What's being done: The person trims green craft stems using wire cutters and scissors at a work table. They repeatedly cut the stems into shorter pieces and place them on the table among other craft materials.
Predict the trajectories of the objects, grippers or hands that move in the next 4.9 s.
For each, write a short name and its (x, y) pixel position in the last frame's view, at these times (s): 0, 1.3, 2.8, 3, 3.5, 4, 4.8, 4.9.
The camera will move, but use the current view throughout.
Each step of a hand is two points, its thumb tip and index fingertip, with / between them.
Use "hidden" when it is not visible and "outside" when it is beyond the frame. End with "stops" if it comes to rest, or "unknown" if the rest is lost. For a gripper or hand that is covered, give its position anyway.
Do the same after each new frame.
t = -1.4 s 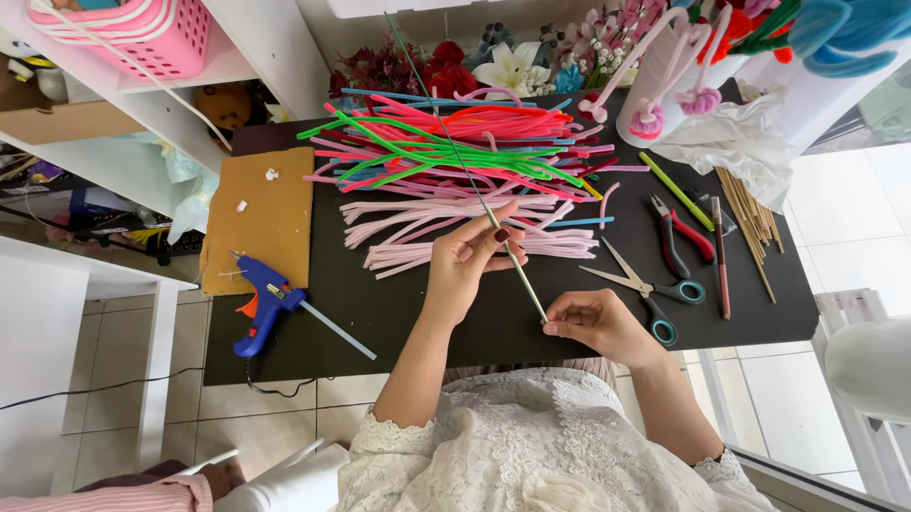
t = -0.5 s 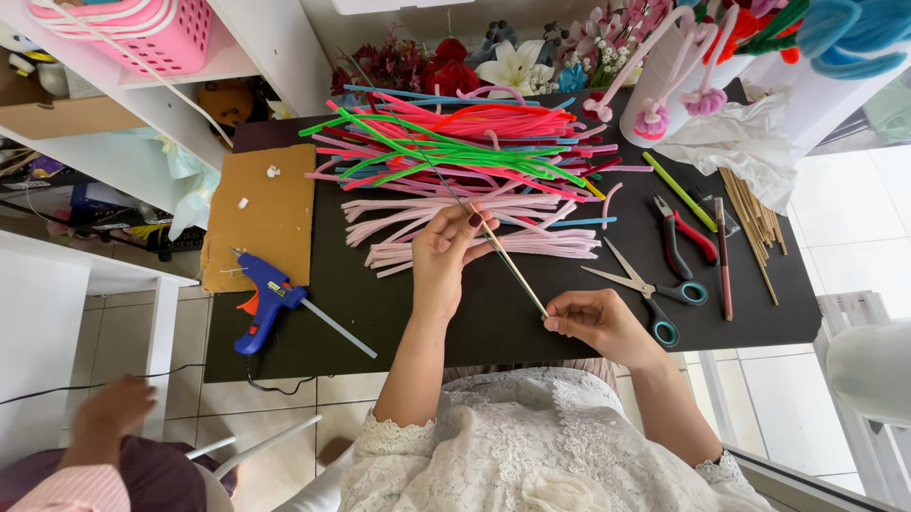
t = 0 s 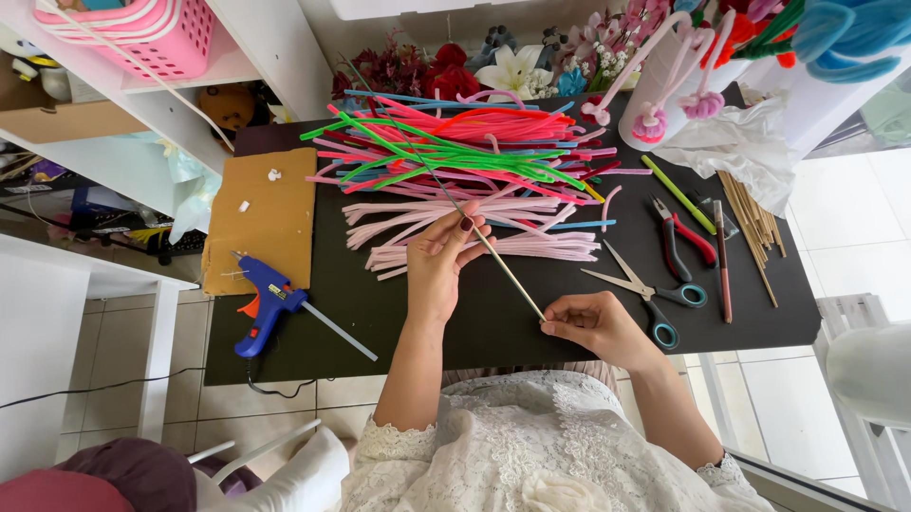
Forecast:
green floral wire with wooden skewer: (464, 216) (454, 217) (446, 213) (446, 213) (447, 211) (446, 213) (456, 216) (458, 218)
left hand: (469, 222)/(473, 204) (459, 219)/(455, 209) (446, 213)/(442, 202) (446, 213)/(441, 200) (448, 213)/(443, 200) (447, 214)/(442, 201) (458, 219)/(453, 209) (462, 220)/(457, 210)
right hand: (545, 331)/(542, 326) (569, 296)/(571, 293) (574, 295)/(564, 290) (573, 295)/(564, 288) (572, 293)/(564, 288) (569, 296)/(562, 289) (566, 304)/(570, 294) (565, 304)/(569, 297)

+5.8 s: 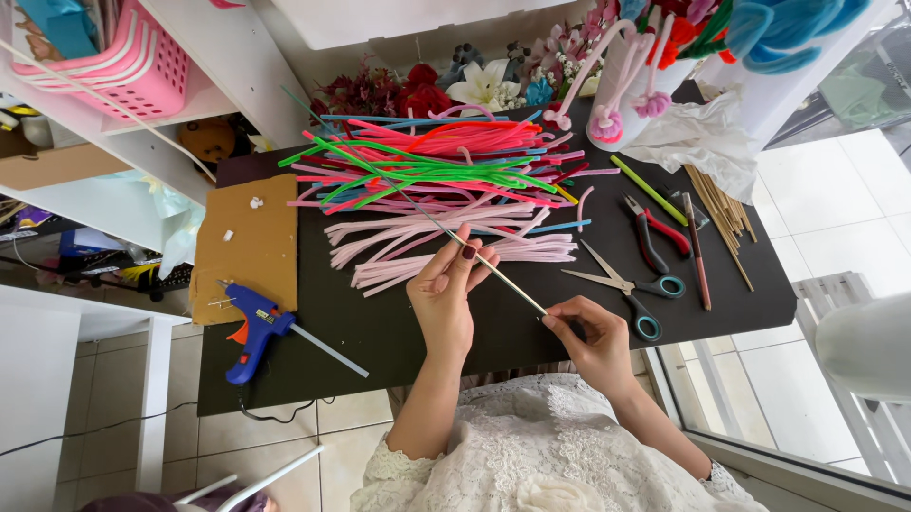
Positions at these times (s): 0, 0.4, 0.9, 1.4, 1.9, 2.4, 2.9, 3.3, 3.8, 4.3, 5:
green floral wire with wooden skewer: (454, 238) (464, 235) (480, 240) (479, 245) (443, 254) (488, 266) (493, 273) stops
red and black cutting pliers: (648, 228) (648, 228) (648, 228) (634, 239) (666, 219) (596, 250) (585, 270) (607, 258) (534, 290) stops
left hand: (469, 251)/(466, 229) (477, 245)/(477, 228) (488, 266)/(491, 250) (483, 273)/(488, 257) (448, 306)/(459, 291) (486, 310)/(496, 297) (493, 313)/(501, 300) stops
right hand: (547, 318)/(547, 316) (555, 331)/(549, 316) (623, 262)/(665, 218) (627, 250)/(652, 236) (680, 226)/(690, 241) (640, 257)/(614, 284) (629, 282)/(601, 300) (642, 270)/(618, 290) (549, 300)/(548, 314) (544, 299)/(550, 318) (536, 291)/(547, 317)

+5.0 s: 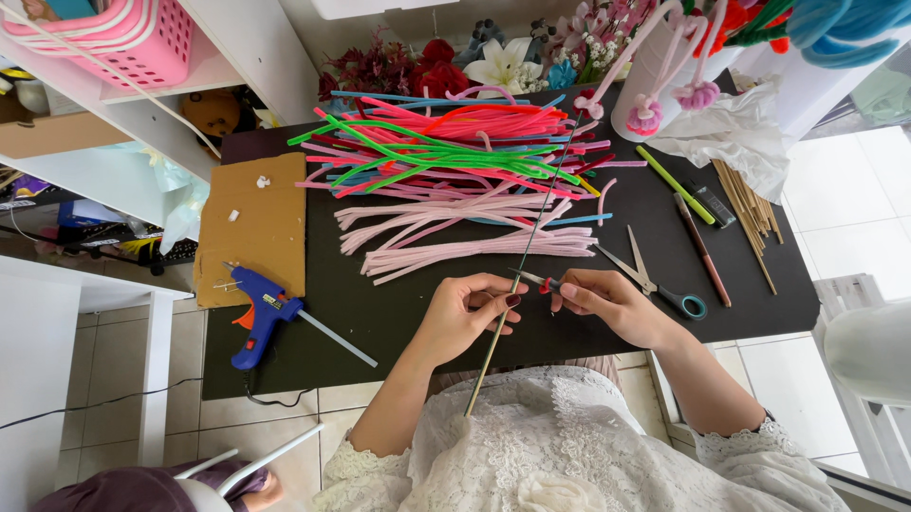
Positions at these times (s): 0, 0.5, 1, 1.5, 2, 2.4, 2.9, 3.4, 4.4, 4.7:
green floral wire with wooden skewer: (521, 263) (525, 262) (525, 264) (524, 264) (525, 262) (525, 262) (521, 264) (522, 264) (507, 249) (507, 249)
red and black cutting pliers: (557, 287) (556, 289) (559, 290) (558, 288) (552, 288) (551, 290) (549, 289) (548, 290) (540, 262) (540, 265)
left hand: (517, 301)/(526, 288) (518, 301)/(526, 289) (519, 302)/(527, 290) (518, 301)/(525, 288) (515, 298)/(522, 289) (513, 299)/(520, 291) (512, 298)/(517, 292) (507, 294)/(518, 290) (493, 277)/(508, 272) (498, 277)/(508, 271)
right hand: (560, 285)/(570, 313) (561, 282)/(556, 311) (570, 274)/(550, 310) (575, 268)/(553, 308) (555, 282)/(561, 310) (555, 283)/(559, 313) (554, 279)/(559, 314) (550, 288)/(549, 311) (540, 267)/(552, 275) (537, 267)/(550, 280)

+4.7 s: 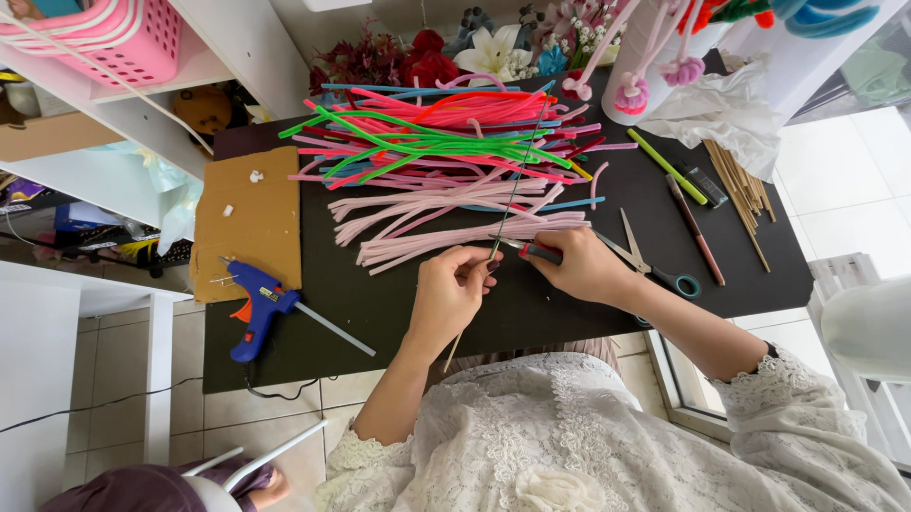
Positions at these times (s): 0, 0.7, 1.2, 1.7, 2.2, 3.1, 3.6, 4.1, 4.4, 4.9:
green floral wire with wooden skewer: (500, 235) (503, 250) (503, 257) stops
red and black cutting pliers: (534, 250) (543, 277) (544, 279) (547, 278) (547, 277) (546, 280) (547, 279) (553, 277) (549, 284) (546, 284)
left hand: (491, 262)/(502, 257) (498, 279)/(503, 270) (496, 284)/(504, 277) (500, 285)/(506, 277) (491, 285)/(499, 277) stops
right hand: (531, 252)/(544, 265) (541, 258)/(544, 292) (542, 261)/(547, 295) (545, 261)/(549, 293) (544, 258)/(549, 294) (545, 263)/(549, 295) (549, 287)/(549, 299) (547, 288)/(551, 304) (575, 253)/(543, 319) (561, 258)/(540, 314)

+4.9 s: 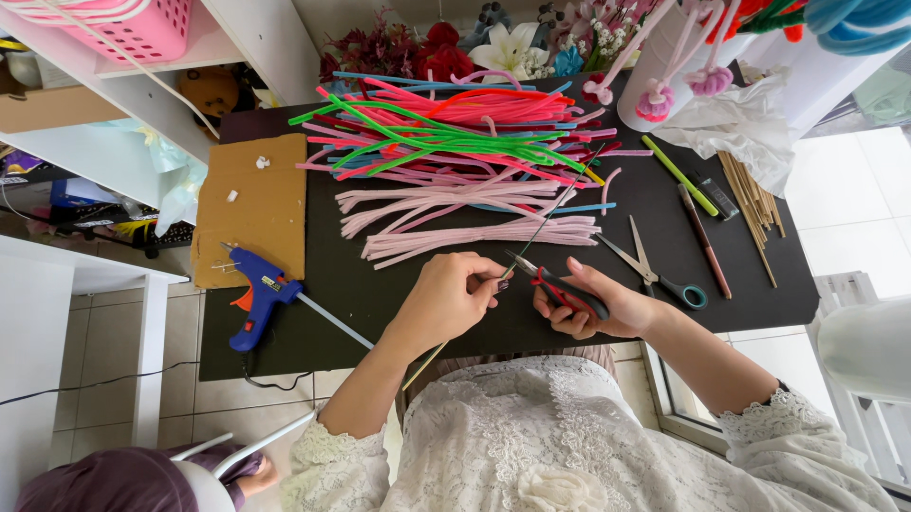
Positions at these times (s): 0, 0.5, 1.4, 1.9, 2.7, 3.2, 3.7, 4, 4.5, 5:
green floral wire with wooden skewer: (518, 257) (519, 256) (521, 257) (524, 258) (522, 255) (515, 251) (519, 237) stops
red and black cutting pliers: (554, 286) (550, 280) (554, 280) (555, 280) (542, 268) (535, 260) (544, 250) (543, 256) (541, 254) (538, 250)
left hand: (495, 287)/(503, 280) (496, 281)/(506, 272) (510, 282)/(518, 277) (511, 284)/(519, 278) (507, 281)/(517, 275) (504, 275)/(512, 270) (496, 259)/(516, 256) (491, 260)/(515, 257) (491, 255)/(512, 256) (499, 252)/(512, 254)
right hand: (571, 260)/(545, 315) (547, 289)/(554, 308) (559, 275)/(559, 303) (554, 279)/(561, 305) (540, 270)/(547, 308) (535, 259)/(550, 289) (534, 256)/(558, 276) (533, 260)/(551, 269) (530, 260)/(540, 270) (538, 253)/(541, 251)

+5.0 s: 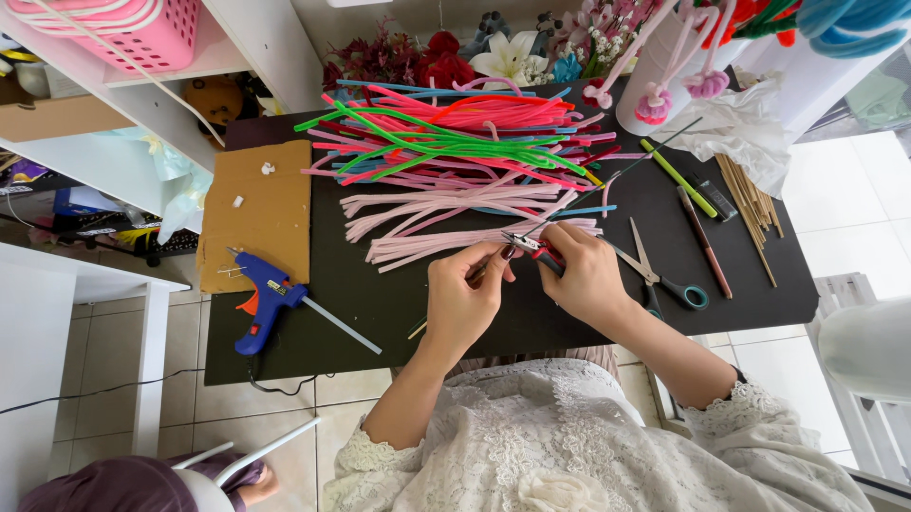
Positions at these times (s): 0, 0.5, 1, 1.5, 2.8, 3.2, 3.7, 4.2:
green floral wire with wooden skewer: (524, 236) (518, 237) (521, 243) (518, 245) (532, 259) (527, 255) (525, 253) (519, 244)
red and black cutting pliers: (542, 252) (541, 253) (542, 256) (541, 267) (560, 290) (558, 287) (556, 287) (550, 276)
left hand: (505, 253)/(518, 255) (500, 252)/(515, 251) (501, 255)/(513, 254) (501, 257)/(517, 262) (512, 270)/(526, 275) (511, 268)/(527, 272) (509, 263)/(525, 269) (501, 258)/(516, 261)
right hand: (542, 255)/(545, 253) (534, 258)/(538, 255) (538, 259)/(543, 263) (531, 271)/(525, 269) (547, 308)/(568, 312) (550, 300)/(552, 302) (548, 297)/(552, 304) (539, 283)/(548, 288)

